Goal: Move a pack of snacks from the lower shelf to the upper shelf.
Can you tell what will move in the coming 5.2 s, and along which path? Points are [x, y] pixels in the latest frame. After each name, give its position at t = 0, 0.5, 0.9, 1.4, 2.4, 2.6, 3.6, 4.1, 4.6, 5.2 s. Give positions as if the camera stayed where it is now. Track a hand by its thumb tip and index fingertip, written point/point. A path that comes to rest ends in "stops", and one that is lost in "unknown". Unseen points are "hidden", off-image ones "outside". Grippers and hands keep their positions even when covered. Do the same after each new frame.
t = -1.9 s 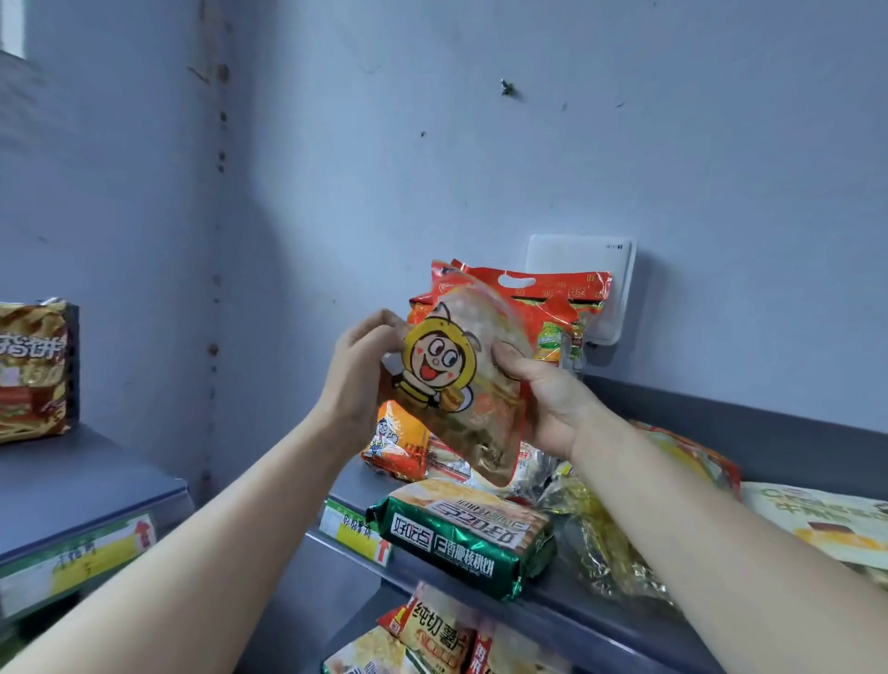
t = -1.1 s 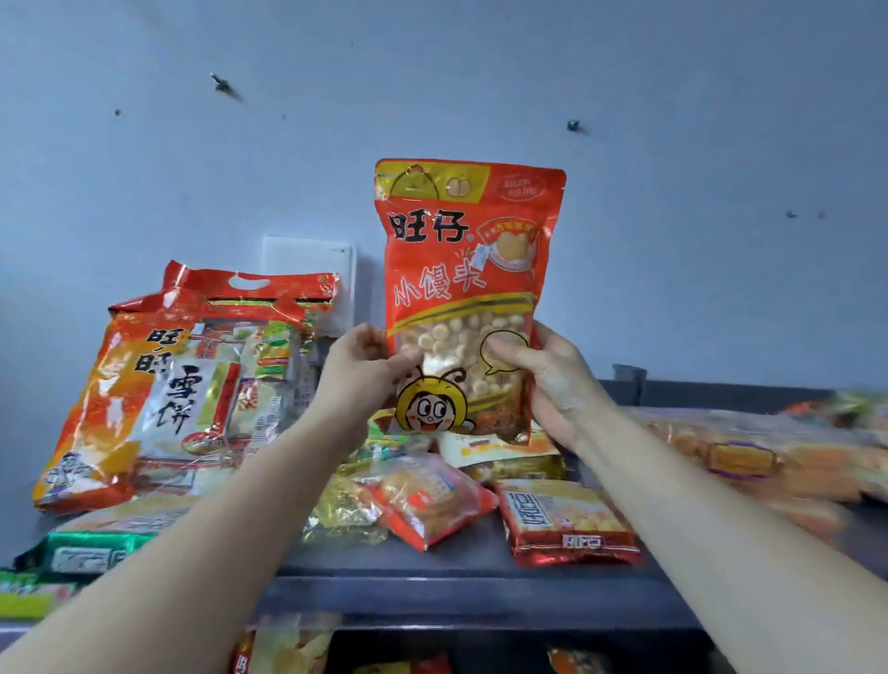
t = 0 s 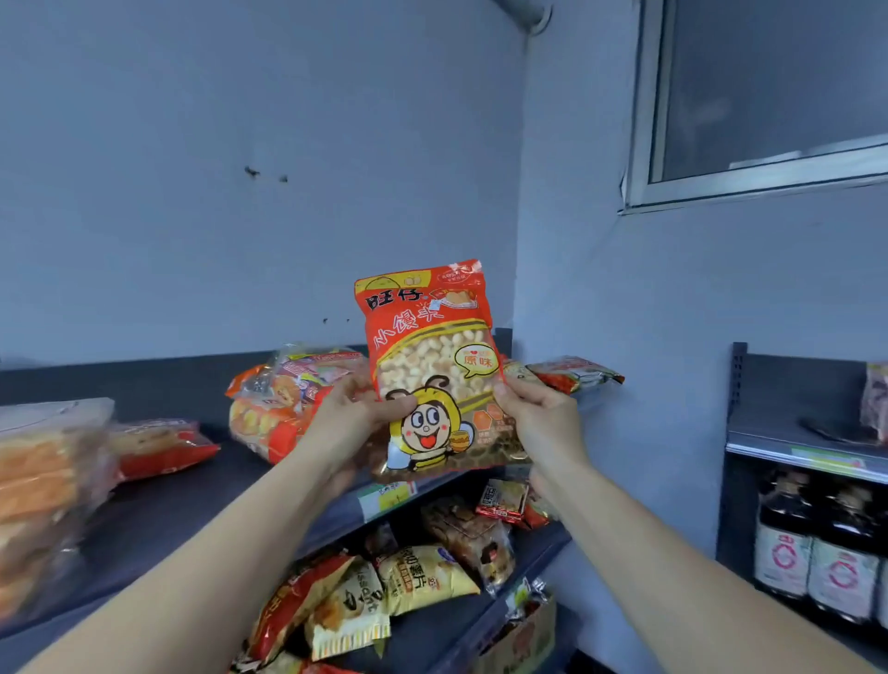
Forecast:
red mini-bun snack bag with bee cartoon: [434, 368] [507, 349] [527, 336] [505, 350] [486, 377] [487, 381] [501, 360] stops
red Want Want snow rice cracker bag: [576, 374] [576, 374] [576, 374] [576, 374] [580, 348] [588, 322] [535, 348] [368, 384] outside hidden
left hand: [418, 406]/[391, 382] [513, 363]/[488, 350] [558, 351]/[530, 334] [553, 367]/[525, 345] [526, 382]/[495, 362] [532, 380]/[501, 364] [542, 355]/[506, 353] [358, 401]/[349, 418] outside unknown
right hand: [491, 382]/[491, 376] [555, 364]/[557, 365] [579, 360]/[581, 352] [594, 363]/[592, 368] [594, 350]/[590, 352] [602, 329]/[598, 332] [549, 327]/[552, 325] [431, 346]/[409, 353] [2, 420]/[56, 424] outside

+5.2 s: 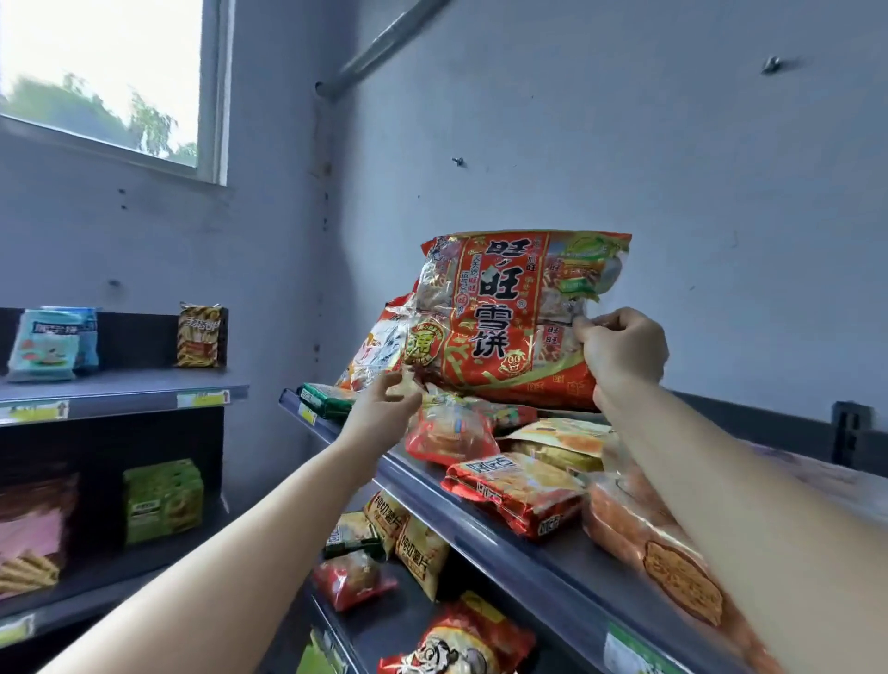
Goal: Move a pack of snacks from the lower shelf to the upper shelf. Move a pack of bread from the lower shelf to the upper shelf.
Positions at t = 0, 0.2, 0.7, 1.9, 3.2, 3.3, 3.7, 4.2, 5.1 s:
red Want Want snow rice cracker bag: [511, 314] [503, 310] [501, 329] [533, 343] [504, 372] stops
green Daliyuan pie bag with gold tied top: [486, 413] [486, 413] [486, 413] [399, 326] [540, 318] [573, 305] [835, 329] outside hidden
left hand: [420, 387]/[407, 373] [417, 384]/[412, 370] [419, 402]/[417, 399] [382, 297]/[392, 280] [479, 264]/[454, 232] [519, 274]/[507, 253] [752, 335]/[707, 289] outside unknown
right hand: [581, 312]/[587, 326] [559, 310]/[561, 319] [543, 326]/[545, 333] [561, 354]/[560, 358] [545, 343]/[567, 316] [579, 328]/[605, 307] [862, 362]/outside unknown

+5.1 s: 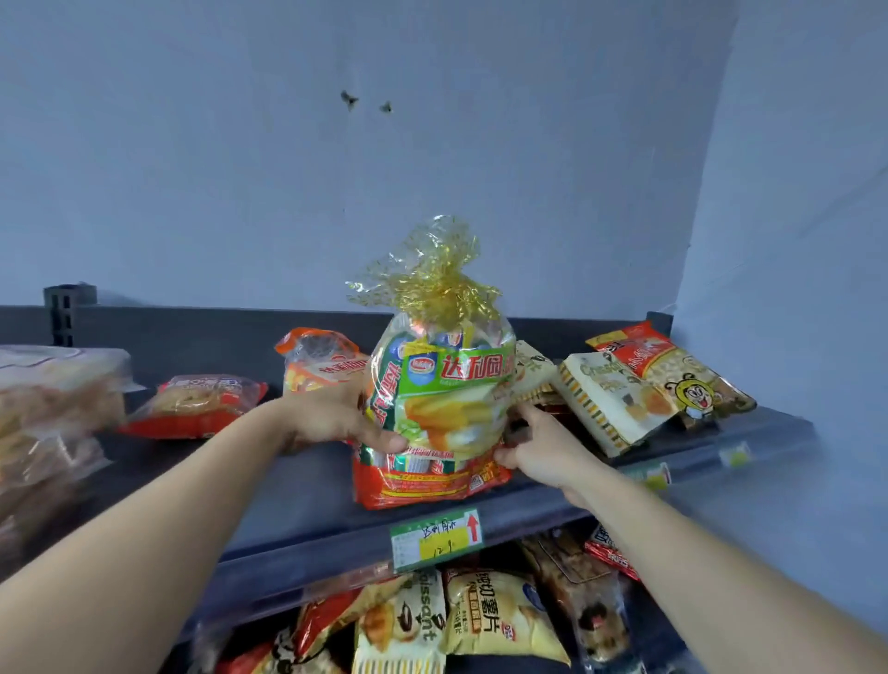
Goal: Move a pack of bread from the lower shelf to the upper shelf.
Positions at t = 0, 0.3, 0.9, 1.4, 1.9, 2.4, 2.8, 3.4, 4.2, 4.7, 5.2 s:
green Daliyuan pie bag with gold tied top: [437, 410] [428, 407] [405, 408] [399, 408] [398, 405] [376, 400] stops
pink red-bean bread packet: [197, 406] [197, 406] [197, 406] [201, 402] [279, 345] [404, 389] [493, 415] [620, 606] [652, 556] [627, 580] [613, 584]
clear pastry pack with purple label: [572, 573] [572, 573] [572, 573] [572, 573] [572, 573] [572, 573] [572, 573] [572, 573] [572, 573] [572, 573] [572, 538]
left hand: [416, 451]/[424, 397] [427, 465]/[408, 415] [266, 432]/[260, 401] [239, 443]/[246, 411] [255, 324]/[279, 323] [489, 441]/[480, 456] [524, 490]/[539, 480] [603, 583]/[581, 573] [641, 588]/[627, 582] [575, 586]/[563, 591] [560, 556]/[557, 570]
right hand: [489, 450]/[491, 404] [473, 446]/[478, 415] [415, 430]/[408, 366] [394, 423]/[404, 359] [391, 417]/[401, 367] [453, 359]/[444, 403] [518, 395]/[504, 405] [621, 486]/[600, 480] [674, 564]/[664, 538] [647, 572]/[646, 550] [632, 576]/[627, 557]

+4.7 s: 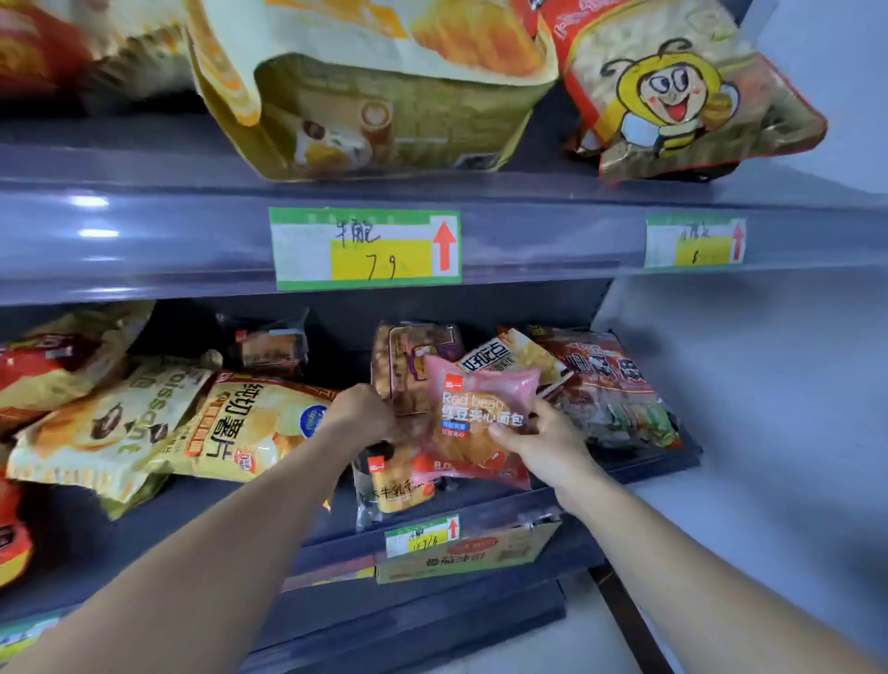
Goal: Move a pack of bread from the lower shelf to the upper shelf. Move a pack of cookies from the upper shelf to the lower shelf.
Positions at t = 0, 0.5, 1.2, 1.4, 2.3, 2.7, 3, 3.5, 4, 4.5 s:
pink red-bean bread packet: [475, 422] [465, 419] [440, 439] [441, 420] [410, 419] stops
clear pastry pack with purple label: [412, 368] [414, 360] [417, 342] [428, 342] [179, 499] outside hidden hidden hidden hidden
left hand: [389, 420]/[377, 421] [391, 379]/[384, 395] [361, 311]/[341, 302] [340, 299]/[344, 302] outside/[8, 554] unknown
right hand: [490, 420]/[518, 390] [477, 420]/[496, 395] [455, 442]/[467, 416] [441, 422]/[472, 399] [259, 470]/[297, 402] outside unknown

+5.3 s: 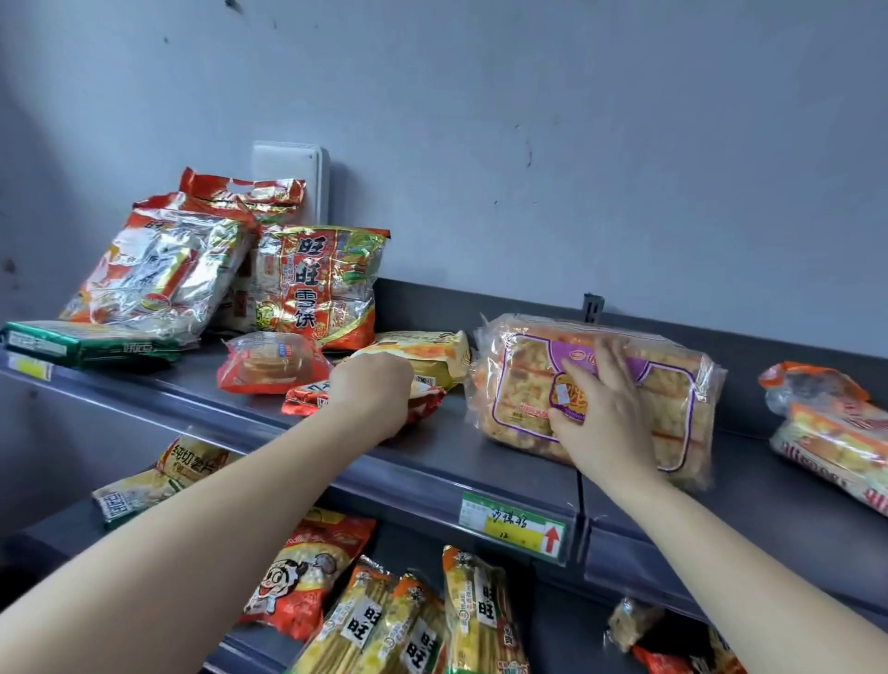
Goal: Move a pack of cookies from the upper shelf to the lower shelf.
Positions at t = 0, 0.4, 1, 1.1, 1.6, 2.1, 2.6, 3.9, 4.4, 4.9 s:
red Haochidian cookie pack: [364, 399] [459, 375] [665, 507] [736, 560] outside outside outside hidden outside outside
left hand: [379, 389]/[391, 384] [442, 408]/[452, 404] [602, 463]/[584, 416] [664, 515]/[643, 466] outside outside outside outside outside unknown
right hand: [549, 402]/[563, 350] [504, 364]/[492, 375] [746, 538]/[724, 485] [852, 622]/[817, 547] outside outside outside outside outside unknown

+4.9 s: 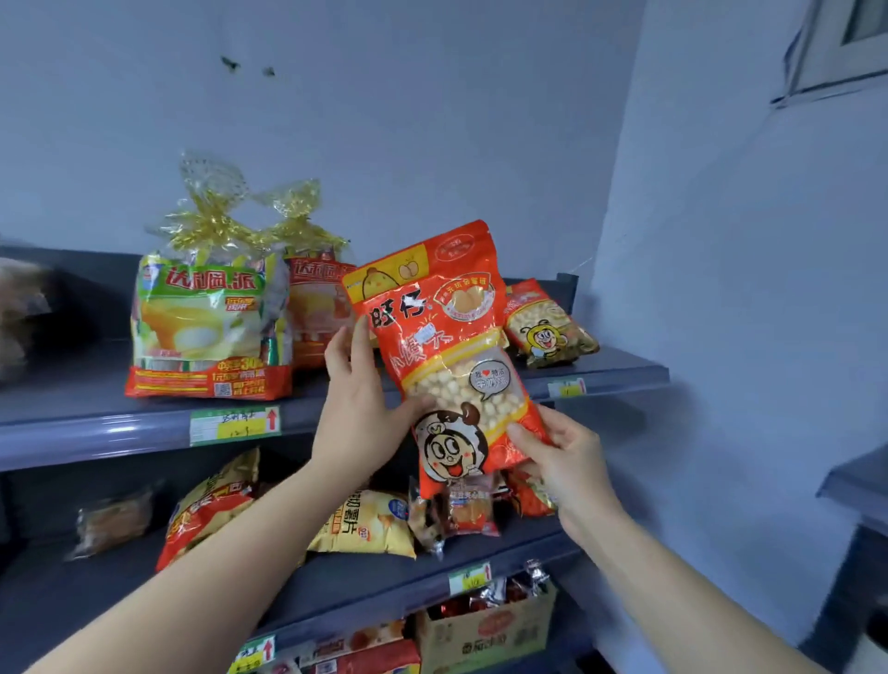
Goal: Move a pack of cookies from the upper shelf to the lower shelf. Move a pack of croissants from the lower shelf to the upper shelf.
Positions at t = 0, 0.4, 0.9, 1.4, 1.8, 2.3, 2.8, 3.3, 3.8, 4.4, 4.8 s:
red mini-bun snack bag with cow-costume cartoon: [444, 359] [552, 301] [532, 324] [526, 317] [521, 330] stops
large cream croissant bag: [455, 332] [455, 332] [451, 336] [460, 317] [464, 315] [444, 330] [357, 383] [212, 438] [261, 400] [437, 322] [452, 328]
left hand: [435, 393]/[363, 311] [471, 331]/[421, 317] [454, 331]/[411, 329] [458, 320]/[430, 310] [456, 329]/[434, 309] [432, 349]/[407, 317] [339, 397]/[298, 380] [157, 465]/[129, 451] [212, 419]/[186, 408] [397, 322]/[374, 313] [387, 361]/[400, 352]
right hand: [506, 430]/[509, 404] [586, 344]/[588, 333] [568, 336]/[568, 332] [556, 333]/[559, 333] [539, 317]/[550, 314] [488, 330]/[488, 311] [408, 373]/[409, 352] [284, 411]/[293, 387] [326, 382]/[347, 363] [476, 315]/[489, 312] [493, 318]/[502, 319]

